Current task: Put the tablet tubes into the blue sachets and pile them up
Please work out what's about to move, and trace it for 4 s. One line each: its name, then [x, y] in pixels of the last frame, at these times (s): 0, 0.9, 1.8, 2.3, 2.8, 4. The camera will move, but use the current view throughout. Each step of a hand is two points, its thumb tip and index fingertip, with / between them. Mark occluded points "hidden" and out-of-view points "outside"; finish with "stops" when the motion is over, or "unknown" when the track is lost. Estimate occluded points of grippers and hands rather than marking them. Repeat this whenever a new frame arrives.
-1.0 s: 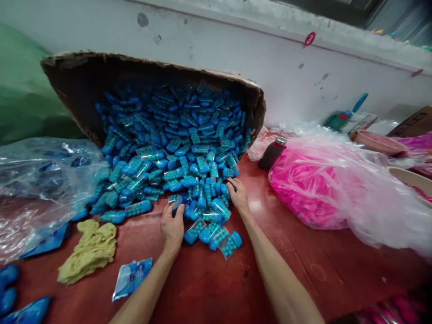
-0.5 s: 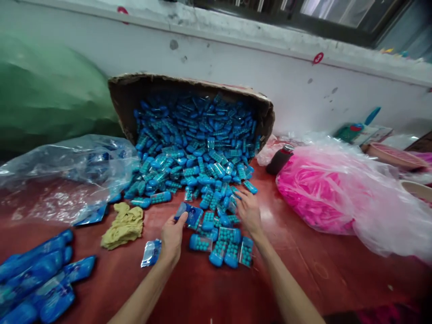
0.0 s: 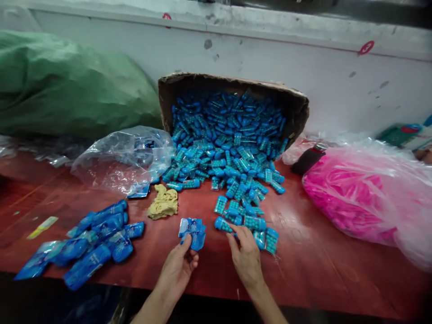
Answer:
blue printed sachet: [194, 239] [188, 246] [188, 246] [194, 252] [197, 254] [200, 251]
blue-capped tablet tube: [224, 226] [209, 238] [204, 253] [200, 263] [202, 259] [203, 253]
left hand: [193, 236]/[191, 244] [187, 243]/[186, 252] [186, 241]/[190, 244] [192, 245]/[195, 245] [199, 250]/[204, 247] [202, 252]/[207, 251]
right hand: [230, 233]/[227, 224] [211, 242]/[212, 225] [203, 269]/[208, 251] [201, 272]/[206, 246] [204, 269]/[208, 238] [206, 261]/[202, 241]

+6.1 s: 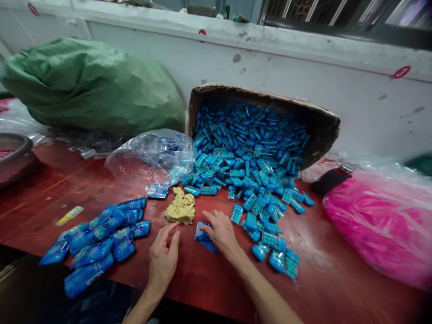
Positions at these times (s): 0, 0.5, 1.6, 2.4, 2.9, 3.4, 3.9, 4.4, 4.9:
blue printed sachet: [203, 233] [206, 232] [214, 257] [210, 255] [207, 251] [204, 249] [207, 249] [208, 252] [207, 255]
blue-capped tablet tube: hidden [274, 250] [274, 250] [274, 250] [250, 227] [249, 242] [248, 257] [255, 267] [255, 276]
left hand: [177, 232]/[177, 224] [209, 246]/[203, 243] [220, 258]/[218, 258] [215, 249]/[213, 254] [211, 247]/[207, 255] [207, 246]/[204, 253] [211, 245]/[211, 252] [209, 248]/[208, 247] [209, 253]/[208, 251]
right hand: [200, 225]/[201, 214] [212, 235]/[210, 236] [221, 255]/[222, 265] [216, 247]/[218, 261] [241, 235]/[243, 231] [237, 251]/[236, 236] [228, 268]/[230, 254] [230, 270]/[229, 256] [232, 272]/[233, 263]

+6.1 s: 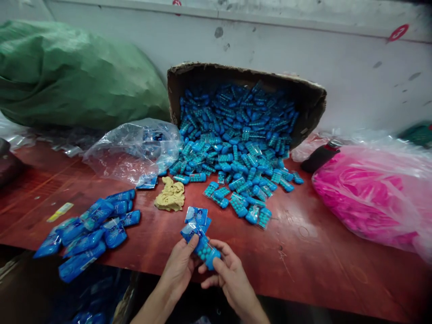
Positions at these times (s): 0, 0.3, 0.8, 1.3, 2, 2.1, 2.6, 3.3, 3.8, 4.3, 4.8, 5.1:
blue printed sachet: [195, 238] [199, 240] [204, 252] [204, 254] [141, 227] stops
blue-capped tablet tube: [209, 255] [210, 250] [208, 261] [208, 264] hidden hidden hidden hidden hidden hidden hidden hidden
blue printed sachet: [196, 216] [196, 216] [196, 216] [196, 216] [196, 216] [193, 215] [194, 216] [197, 222] [196, 226] [198, 234] [199, 232] [199, 237]
left hand: [200, 235]/[203, 239] [206, 239]/[210, 240] [204, 247]/[210, 243] [206, 257]/[211, 256] [115, 244]/[130, 236] [124, 243]/[131, 239] [176, 239]/[177, 240] [194, 231]/[197, 220] [192, 236]/[187, 223] [200, 235]/[201, 238] unknown
right hand: [212, 256]/[208, 245] [210, 254]/[212, 245] [204, 278]/[213, 238] [204, 283]/[205, 244] [199, 233]/[199, 218] [189, 221]/[191, 210] [192, 214]/[195, 210] [200, 226]/[199, 224] [208, 233]/[202, 229] [201, 233]/[203, 241] [206, 231]/[207, 240] [206, 234]/[209, 246]

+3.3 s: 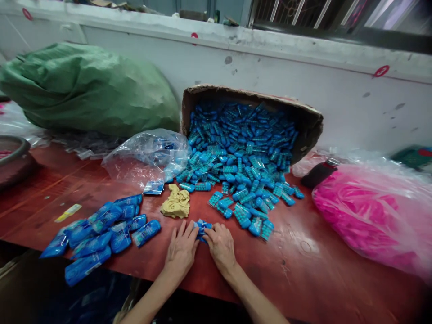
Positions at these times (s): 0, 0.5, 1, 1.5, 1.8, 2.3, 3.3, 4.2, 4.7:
blue printed sachet: [201, 230] [201, 234] [203, 242] [206, 240] [205, 244] [207, 241] [205, 236] [202, 236] [202, 236]
blue-capped tablet tube: hidden hidden hidden hidden [244, 216] [244, 216] [244, 216] [234, 226] [224, 245]
left hand: [200, 239]/[202, 228] [199, 243]/[193, 230] [207, 242]/[207, 246] unknown
right hand: [205, 234]/[204, 233] [215, 241]/[208, 236] [209, 240]/[209, 249] [212, 239]/[213, 248] [213, 241]/[215, 255] [213, 237]/[213, 246] [213, 239]/[213, 247] [234, 232]/[233, 221] [224, 250]/[224, 237]

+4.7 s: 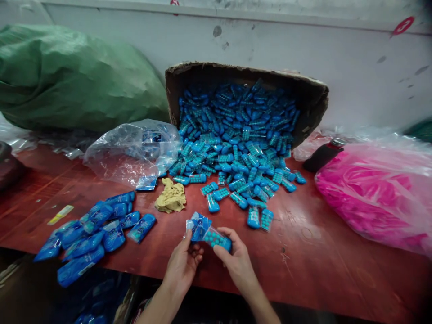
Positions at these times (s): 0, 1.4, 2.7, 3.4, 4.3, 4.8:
blue printed sachet: [196, 230] [195, 235] [207, 249] hidden [122, 252] [122, 252]
blue-capped tablet tube: [217, 239] [214, 248] [210, 255] hidden hidden hidden
left hand: [193, 231]/[195, 237] [191, 230]/[191, 232] [209, 252]/[217, 248] [121, 233]/[143, 221] [188, 233]/[186, 225] [200, 235]/[200, 239]
right hand: [218, 244]/[218, 231] [211, 251]/[213, 237] [210, 266]/[208, 237] [206, 233]/[204, 224] [207, 223]/[207, 226] [204, 239]/[203, 230]

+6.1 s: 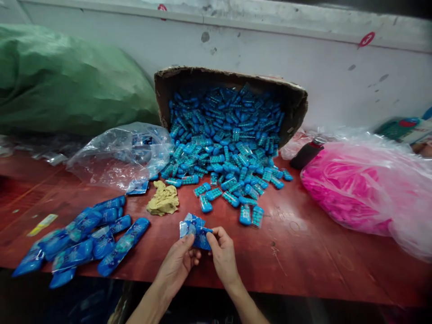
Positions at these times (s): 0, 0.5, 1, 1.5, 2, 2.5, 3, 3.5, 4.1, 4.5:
blue printed sachet: [198, 236] [195, 239] [194, 237] [199, 243] [202, 245] [204, 246] [200, 241] [194, 235] stops
blue-capped tablet tube: [245, 214] [245, 214] [232, 218] [231, 224] [231, 224] [231, 224] [227, 221] [217, 239] [215, 245] [213, 244]
left hand: [198, 236]/[198, 238] [196, 235]/[195, 243] [193, 233]/[192, 245] [197, 234]/[199, 242] [198, 235]/[200, 247] [201, 237]/[202, 252] [195, 235]/[194, 247] [194, 232]/[193, 244] stops
right hand: [208, 233]/[206, 239] [210, 234]/[209, 246] [231, 229]/[226, 223] [207, 246]/[205, 226] [207, 246]/[205, 228] [210, 242]/[207, 232] [226, 225]/[227, 213] [215, 247]/[213, 231] [214, 252]/[208, 237] [215, 252]/[206, 238]

